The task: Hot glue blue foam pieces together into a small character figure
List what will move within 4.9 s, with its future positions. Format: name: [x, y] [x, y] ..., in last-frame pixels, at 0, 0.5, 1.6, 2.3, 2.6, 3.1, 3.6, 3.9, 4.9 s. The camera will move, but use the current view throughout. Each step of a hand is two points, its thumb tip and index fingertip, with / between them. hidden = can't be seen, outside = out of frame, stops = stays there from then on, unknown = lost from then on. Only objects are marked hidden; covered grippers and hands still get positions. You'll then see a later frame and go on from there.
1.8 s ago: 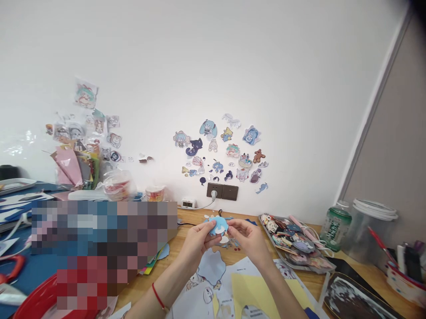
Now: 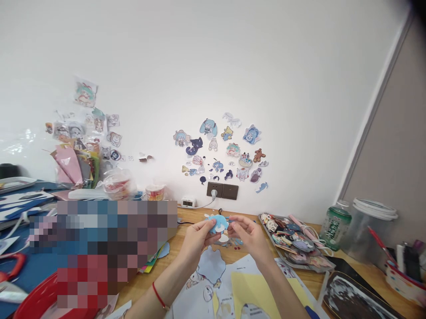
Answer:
left hand: [218, 220]/[221, 221] [219, 220]/[221, 223] [219, 220]/[223, 225] [219, 224]/[221, 222] [218, 221]/[222, 226] [219, 226]/[223, 230] [213, 224]/[211, 228] [210, 217]/[216, 224] [215, 223]/[218, 222]

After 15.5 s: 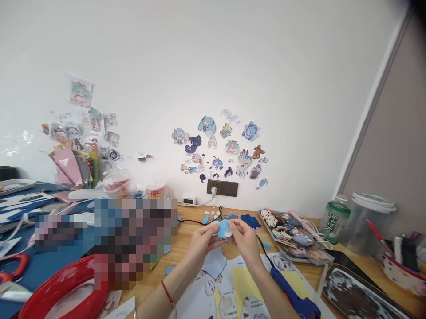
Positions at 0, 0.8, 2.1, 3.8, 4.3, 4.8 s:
blue and white foam character head: [224, 229] [223, 229] [230, 242] [231, 284] stops
left hand: [220, 225]/[223, 225] [221, 225]/[223, 226] [230, 238]/[232, 240] [227, 273]/[234, 280] [228, 275]/[233, 281] [230, 278]/[232, 283]
right hand: [230, 220]/[227, 224] [230, 220]/[227, 225] [236, 251]/[232, 235] [236, 296]/[232, 276] unknown

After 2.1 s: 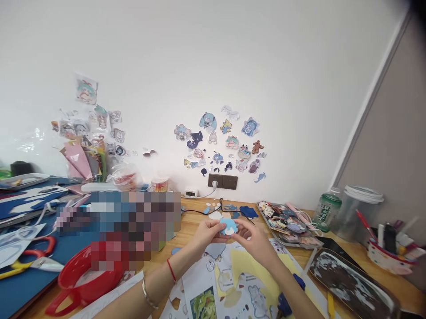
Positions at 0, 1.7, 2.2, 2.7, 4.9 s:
blue and white foam character head: [228, 227] [229, 261] [230, 259] [229, 262] [242, 256]
left hand: [228, 224]/[230, 226] [226, 252]/[232, 258] [226, 254]/[231, 259] [228, 256]/[230, 261] [204, 226]/[203, 222]
right hand: [234, 234]/[231, 222] [234, 271]/[230, 256] unknown

